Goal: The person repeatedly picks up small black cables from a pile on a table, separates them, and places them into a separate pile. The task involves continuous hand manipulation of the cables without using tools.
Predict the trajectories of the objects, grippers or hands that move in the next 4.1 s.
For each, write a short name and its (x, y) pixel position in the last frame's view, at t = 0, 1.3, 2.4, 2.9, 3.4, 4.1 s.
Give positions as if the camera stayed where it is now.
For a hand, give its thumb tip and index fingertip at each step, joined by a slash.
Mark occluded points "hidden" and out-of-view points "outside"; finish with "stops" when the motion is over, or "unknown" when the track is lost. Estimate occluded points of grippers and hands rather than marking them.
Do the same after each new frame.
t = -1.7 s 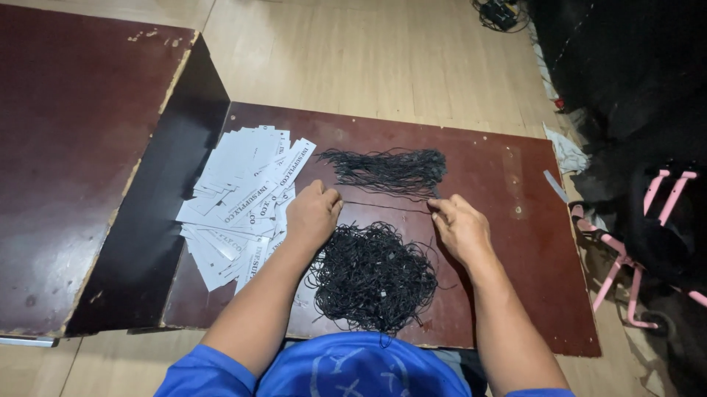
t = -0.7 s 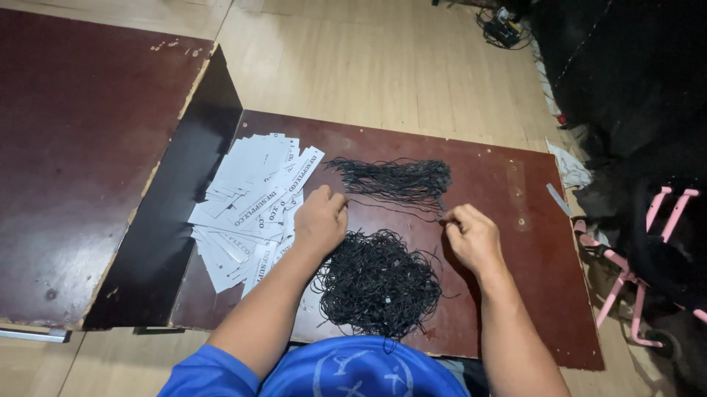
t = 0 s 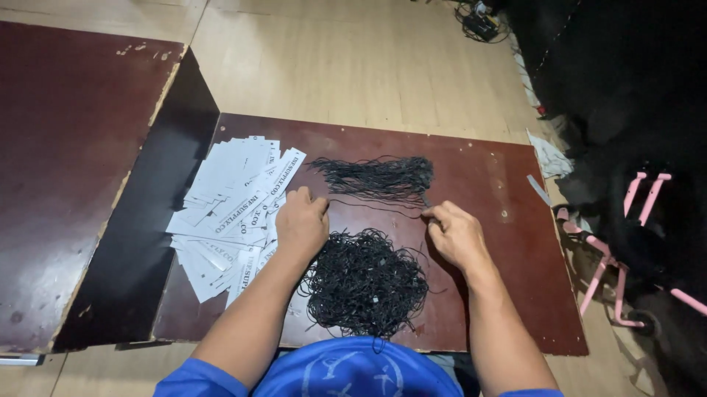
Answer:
left hand: (321, 207)/(321, 211) (346, 215)/(337, 201) (363, 226)/(355, 205) (343, 207)/(349, 199) (373, 245)/(374, 229) (374, 259)/(374, 246)
right hand: (432, 223)/(423, 217) (425, 221)/(421, 212) (405, 225)/(399, 211) (385, 254)/(382, 252) (382, 272)/(385, 259) (398, 260)/(401, 254)

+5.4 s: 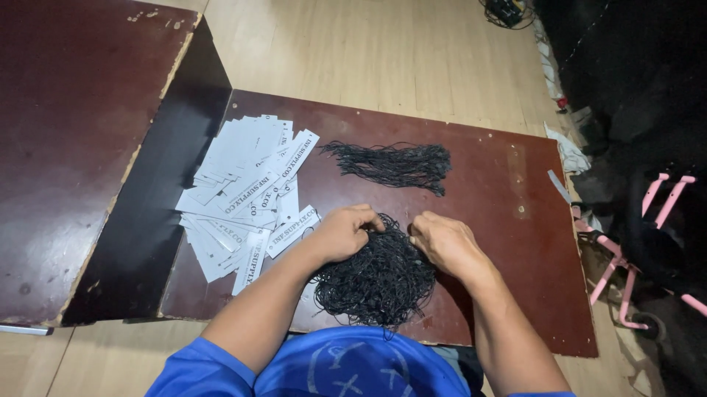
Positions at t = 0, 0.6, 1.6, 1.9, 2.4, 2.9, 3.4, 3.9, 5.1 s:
thin black cable: hidden hidden (403, 237) (391, 219) (386, 207) (393, 200) (388, 197) (388, 196) hidden
left hand: (360, 233)/(380, 232) (371, 231)/(383, 222) (400, 238)/(400, 240) (391, 224)/(393, 226) (372, 203)/(371, 209) (355, 196)/(345, 197) (329, 180)/(333, 174) (345, 201)/(344, 198) (360, 191)/(354, 168)
right hand: (411, 241)/(423, 238) (413, 239)/(420, 232) (426, 224)/(422, 222) (419, 231)/(414, 232) (424, 231)/(420, 215) (434, 214)/(432, 205) (448, 204)/(443, 196) (432, 216)/(431, 207) (404, 214)/(416, 215)

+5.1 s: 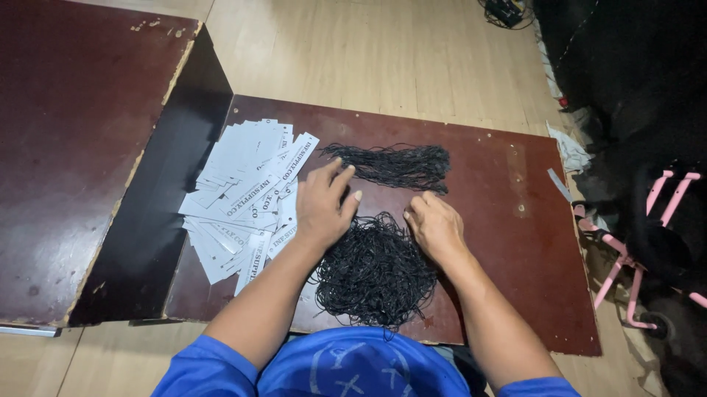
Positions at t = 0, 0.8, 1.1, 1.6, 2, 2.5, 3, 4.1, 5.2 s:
thin black cable: hidden (406, 224) (396, 193) (392, 201) (390, 201) (390, 199) (389, 189) (389, 186) hidden
left hand: (360, 192)/(353, 169) (392, 225)/(391, 229) (350, 190)/(344, 191) (348, 193)/(341, 190) (342, 193)/(338, 190) (341, 198)/(342, 201) (340, 196)/(343, 182) (341, 198)/(342, 174) (395, 245)/(401, 237)
right hand: (405, 214)/(416, 215) (441, 200)/(447, 197) (446, 200)/(451, 194) (441, 205)/(440, 195) (439, 208)/(437, 197) (436, 210)/(434, 206) (437, 211)/(435, 200) (438, 210)/(437, 196) (410, 230)/(407, 228)

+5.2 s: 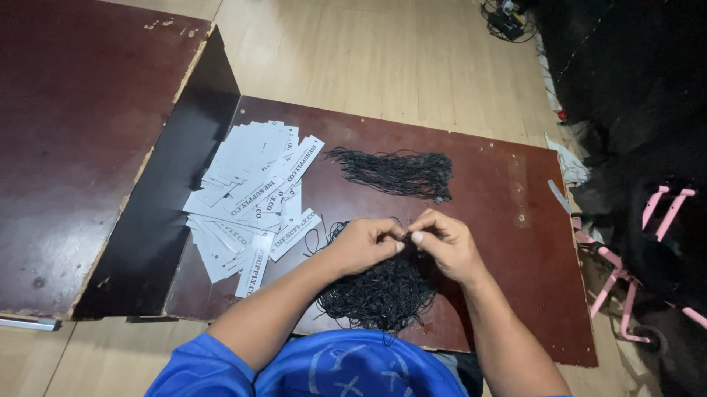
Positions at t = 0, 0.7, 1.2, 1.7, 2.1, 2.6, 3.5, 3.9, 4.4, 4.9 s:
thin black cable: hidden hidden hidden hidden (388, 228) (395, 227) (408, 227) (404, 227) (419, 234) (392, 202)
left hand: (398, 248)/(404, 241) (389, 229)/(392, 232) (386, 227)/(388, 225) (380, 229)/(387, 219) (381, 228)/(388, 219) (408, 243)/(408, 204) (390, 241)/(398, 241) (356, 238)/(367, 235) (417, 249)/(419, 252) (347, 194)/(340, 196)
right hand: (413, 234)/(410, 232) (396, 246)/(398, 247) (388, 247)/(391, 236) (387, 250)/(391, 232) (408, 226)/(403, 225) (400, 235)/(399, 229) (456, 208)/(450, 205) (444, 228)/(448, 226) (443, 212)/(442, 207) (438, 212)/(437, 205)

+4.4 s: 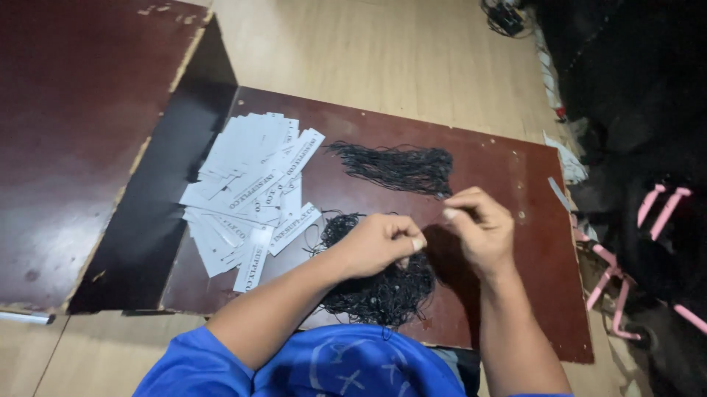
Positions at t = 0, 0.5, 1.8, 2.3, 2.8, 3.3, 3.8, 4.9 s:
thin black cable: (422, 229) (394, 197) (392, 198) (391, 198) (391, 198) (390, 198) (390, 198) (390, 191)
left hand: (420, 244)/(422, 247) (348, 188)/(341, 190) (342, 190)/(339, 192) (342, 190)/(338, 193) (343, 190)/(339, 192) (341, 189)/(338, 191) (333, 192)/(332, 193) (342, 194)/(338, 181)

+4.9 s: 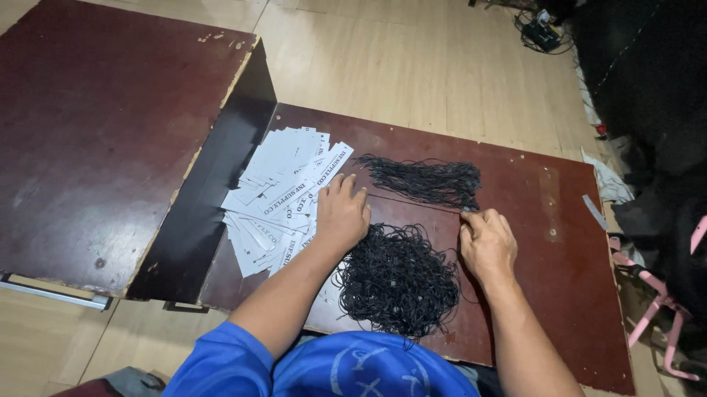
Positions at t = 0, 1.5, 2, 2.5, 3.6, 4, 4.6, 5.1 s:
left hand: (367, 204)/(364, 192) (372, 206)/(366, 186) (373, 207)/(367, 182) (371, 207)/(366, 179) (395, 225)/(396, 212) (407, 229)/(408, 210) (395, 208)/(398, 211) (398, 246)/(393, 238)
right hand: (464, 228)/(464, 218) (466, 227)/(466, 216) (466, 228)/(465, 216) (475, 218)/(476, 210) (460, 225)/(456, 218) (451, 225)/(452, 211) (461, 223)/(457, 218) (437, 257)/(437, 247)

